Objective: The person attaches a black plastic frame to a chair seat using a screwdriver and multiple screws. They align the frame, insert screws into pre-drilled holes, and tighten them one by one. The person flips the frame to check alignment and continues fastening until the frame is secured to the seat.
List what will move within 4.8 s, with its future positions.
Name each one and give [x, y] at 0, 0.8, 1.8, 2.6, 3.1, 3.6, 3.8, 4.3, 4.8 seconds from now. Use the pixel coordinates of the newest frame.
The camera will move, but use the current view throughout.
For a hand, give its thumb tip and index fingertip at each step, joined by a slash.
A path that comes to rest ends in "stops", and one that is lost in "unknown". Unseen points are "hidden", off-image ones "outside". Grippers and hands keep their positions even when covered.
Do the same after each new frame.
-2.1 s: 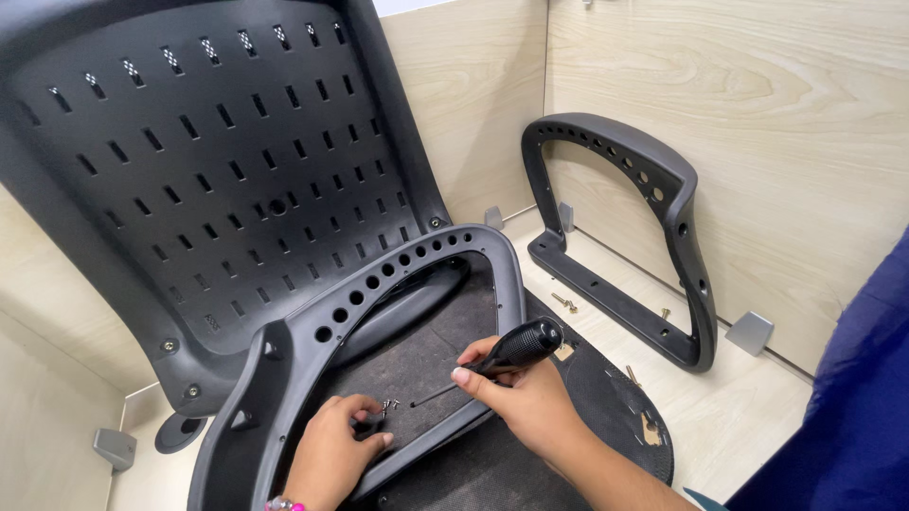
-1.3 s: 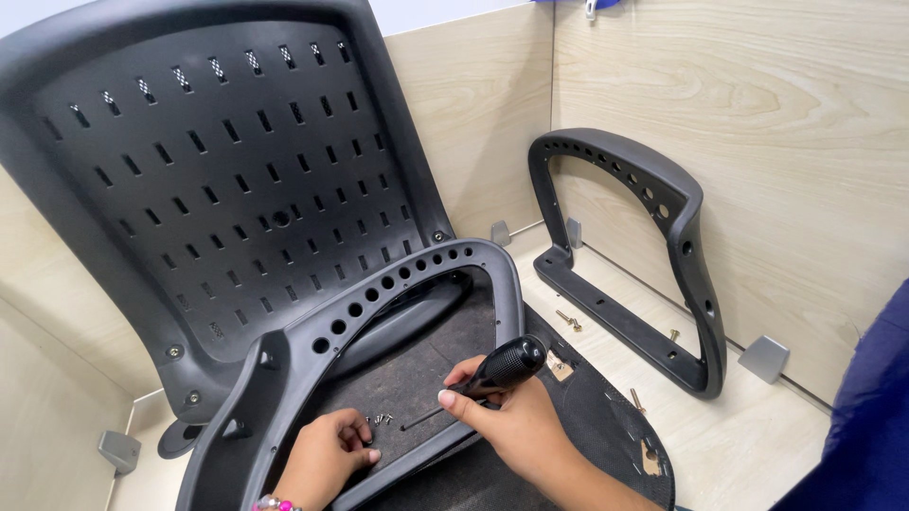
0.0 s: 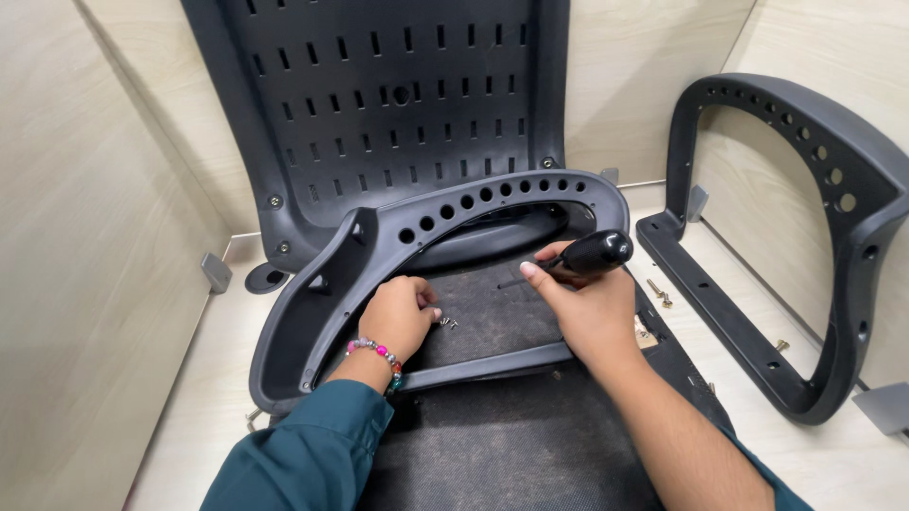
black-handled screwdriver: [571, 261] [615, 245] [625, 324] [630, 279] stops
small metal screw: hidden hidden hidden [567, 294] [597, 264] [584, 279] [579, 285] [567, 299] hidden
left hand: [438, 316]/[431, 303] [424, 297]/[418, 296] [548, 294]/[540, 278] [571, 289]/[560, 278] [563, 307]/[550, 307] [572, 334]/[567, 327] [578, 329]/[568, 319] [562, 330]/[561, 322] [555, 330]/[553, 323]
right hand: [526, 270]/[539, 263] [574, 230]/[576, 228] [613, 298]/[646, 284] [572, 298]/[564, 291] [598, 273]/[596, 270] [611, 290]/[596, 288] [599, 282]/[587, 280] [572, 296]/[565, 296] [559, 305]/[558, 305]

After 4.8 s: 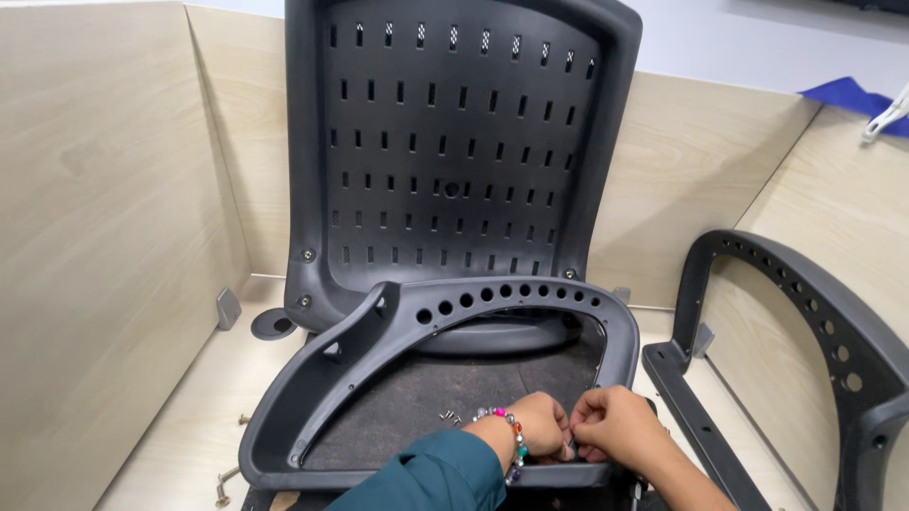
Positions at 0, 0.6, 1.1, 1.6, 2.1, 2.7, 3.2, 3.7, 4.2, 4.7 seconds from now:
left hand: [568, 455]/[567, 446] [570, 452]/[562, 436] [572, 456]/[570, 444] [568, 461]/[568, 445] [576, 461]/[576, 444] [579, 442]/[576, 432] [570, 433]/[572, 426] [558, 417]/[567, 413] [554, 423]/[562, 416] [555, 425]/[562, 417]
right hand: [578, 431]/[577, 430] [576, 429]/[574, 429] [581, 441]/[576, 438] [583, 449]/[578, 442] [602, 437]/[598, 439] [599, 444]/[599, 439] [589, 438]/[590, 427] [593, 426]/[588, 417] [585, 439]/[575, 428] [574, 445]/[574, 434]

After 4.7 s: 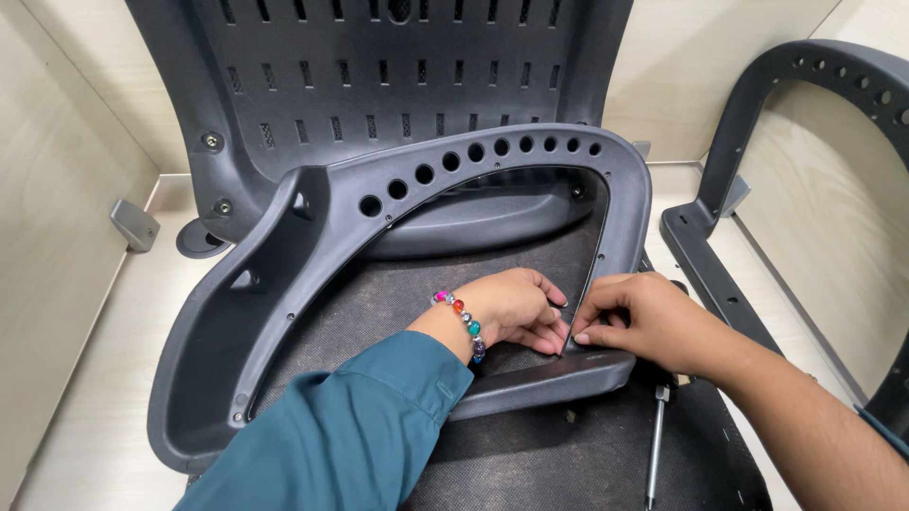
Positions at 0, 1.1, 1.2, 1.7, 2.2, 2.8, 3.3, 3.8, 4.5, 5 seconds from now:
black-handled screwdriver: [663, 383] [663, 383] [663, 383] [663, 383] [663, 383] [697, 348] [768, 316] [787, 328] [747, 328] [660, 297]
left hand: [552, 314]/[561, 303] [569, 344]/[568, 315] [566, 345]/[569, 312] [575, 344]/[564, 315] [580, 336]/[567, 313] [585, 335]/[566, 326] [591, 336]/[563, 290] [581, 349]/[577, 283] [570, 353]/[572, 278] [566, 347]/[573, 283]
right hand: [578, 342]/[578, 328] [578, 336]/[579, 321] [579, 336]/[581, 323] [581, 336]/[578, 320] [671, 336]/[730, 314] [673, 343]/[678, 347] [775, 300]/[743, 293] [700, 319]/[797, 302] [658, 339]/[743, 302] [608, 335]/[611, 302]

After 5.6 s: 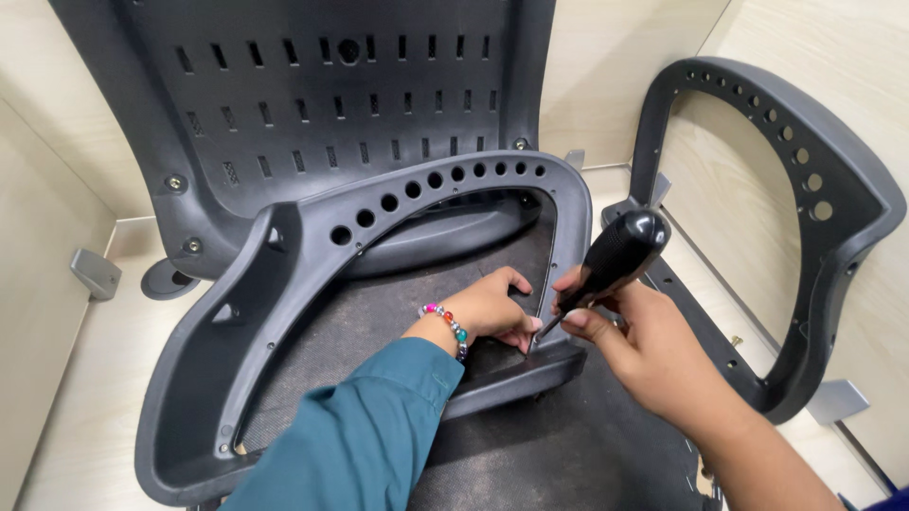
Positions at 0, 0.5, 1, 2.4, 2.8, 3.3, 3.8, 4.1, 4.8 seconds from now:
black-handled screwdriver: [599, 275] [571, 268] [565, 278] [609, 263] [581, 245] [623, 257] [597, 265] [603, 256] [624, 258]
left hand: [535, 324]/[529, 292] [539, 326]/[529, 301] [537, 314]/[529, 304] [536, 326]/[534, 325] [538, 319]/[536, 318] [540, 325]/[537, 321] [540, 330]/[525, 342] [550, 317]/[538, 322] [551, 317]/[541, 317]
right hand: [577, 315]/[567, 293] [532, 287]/[528, 265] [524, 304]/[537, 287] [572, 283]/[563, 264] [547, 281]/[552, 263] [597, 271]/[572, 251] [573, 299]/[561, 271] [571, 298]/[567, 263] [595, 277]/[578, 260]

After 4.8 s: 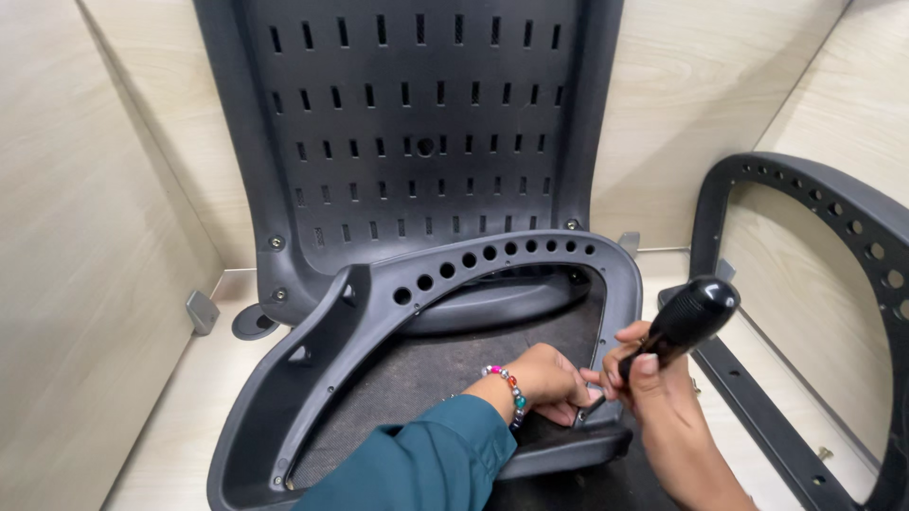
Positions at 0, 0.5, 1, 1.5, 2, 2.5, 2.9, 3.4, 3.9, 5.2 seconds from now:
black-handled screwdriver: [660, 341] [684, 391] [684, 361] [665, 376] [673, 358] [640, 393] [635, 351] [618, 338] [667, 392] [650, 346]
right hand: [638, 359]/[622, 339] [619, 411]/[637, 386] [681, 363]/[650, 336] [616, 415]/[626, 386] [609, 369]/[615, 335] [591, 423]/[589, 400] [599, 376]/[596, 351] [604, 388]/[594, 353] [602, 409]/[621, 388] [581, 369]/[599, 376]

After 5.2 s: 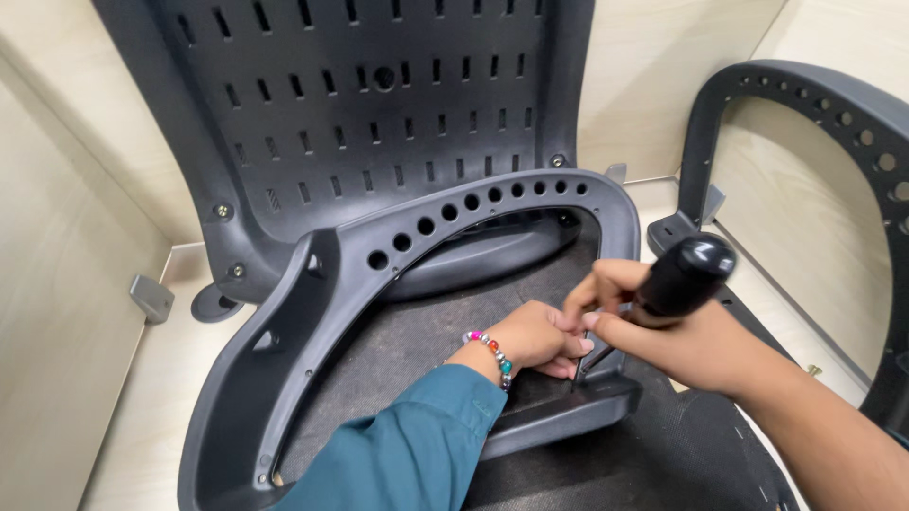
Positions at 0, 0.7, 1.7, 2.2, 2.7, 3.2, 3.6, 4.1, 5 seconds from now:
black-handled screwdriver: [663, 294] [663, 364] [647, 295] [642, 287] [644, 294] [683, 350] [666, 297] [646, 280] [689, 296]
small metal screw: [584, 375] hidden hidden hidden [588, 369] [586, 365] [587, 368] [573, 368] [592, 394]
left hand: [590, 344]/[587, 345] [582, 348]/[581, 352] [587, 347]/[583, 351] [589, 345]/[583, 350] [586, 349]/[588, 351] [588, 349]/[583, 353] [585, 347]/[578, 353] [588, 351]/[583, 357] [552, 324]/[553, 320]
right hand: [587, 325]/[606, 330] [577, 341]/[590, 376] [587, 305]/[601, 324] [619, 319]/[606, 286] [626, 357]/[637, 332] [617, 310]/[628, 324] [657, 343]/[567, 276] [608, 311]/[630, 331] [644, 258]/[646, 298]

